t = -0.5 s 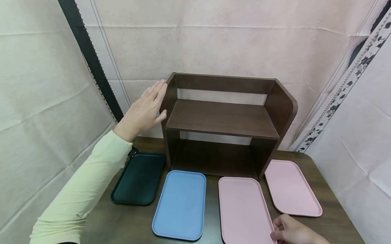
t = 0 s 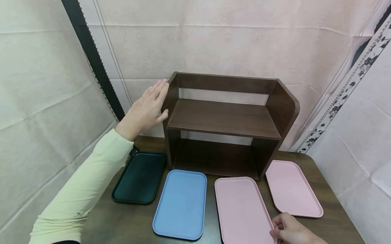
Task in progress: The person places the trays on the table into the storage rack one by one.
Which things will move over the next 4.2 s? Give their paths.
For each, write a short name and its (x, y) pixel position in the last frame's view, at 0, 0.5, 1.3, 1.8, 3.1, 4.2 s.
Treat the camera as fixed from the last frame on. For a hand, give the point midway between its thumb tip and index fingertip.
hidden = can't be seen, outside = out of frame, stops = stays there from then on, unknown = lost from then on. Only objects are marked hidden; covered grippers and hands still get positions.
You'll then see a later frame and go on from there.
pink tray: (243, 210) (239, 208) (233, 190) (235, 155) (199, 113) (194, 114)
right hand: (272, 236) (269, 233) (267, 211) (271, 179) (220, 129) (215, 126)

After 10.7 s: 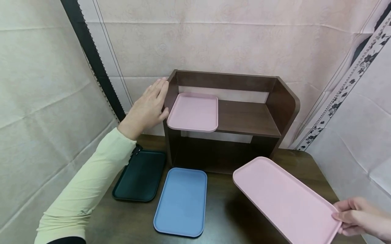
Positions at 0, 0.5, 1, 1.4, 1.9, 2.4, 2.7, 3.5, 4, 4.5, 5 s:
pink tray: hidden hidden (270, 138) (260, 115) (256, 114) (255, 115) (254, 117) stops

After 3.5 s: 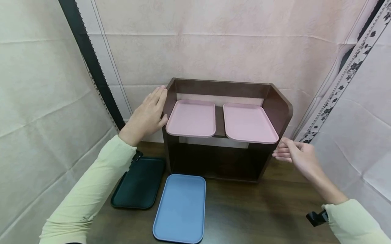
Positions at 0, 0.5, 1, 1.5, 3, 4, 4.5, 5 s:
blue tray: (181, 207) (181, 207) (181, 207) (181, 207) (181, 207) (184, 207) (195, 209) (213, 206)
right hand: (278, 142) (293, 128) (277, 118) (277, 118) unknown

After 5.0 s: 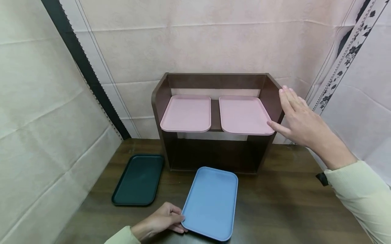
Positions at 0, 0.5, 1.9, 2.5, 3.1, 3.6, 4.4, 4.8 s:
blue tray: (211, 201) (226, 186) (235, 158) stops
left hand: (185, 220) (203, 203) (218, 172) (219, 172) (214, 174) (199, 179) (154, 187) (131, 188)

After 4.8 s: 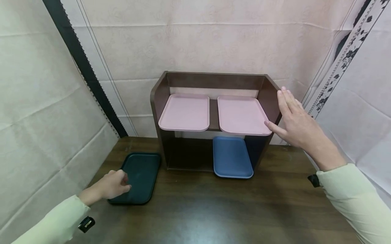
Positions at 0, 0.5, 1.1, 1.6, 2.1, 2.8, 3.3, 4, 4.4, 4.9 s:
dark green tray: (136, 178) (136, 178) (136, 179) (134, 179) (130, 186) (146, 205) (171, 208) (189, 178) (187, 163) (187, 157)
left hand: (128, 187) (103, 194) (107, 197) (105, 193) (97, 202) (113, 217) (140, 214) (163, 186) (165, 175) (168, 170)

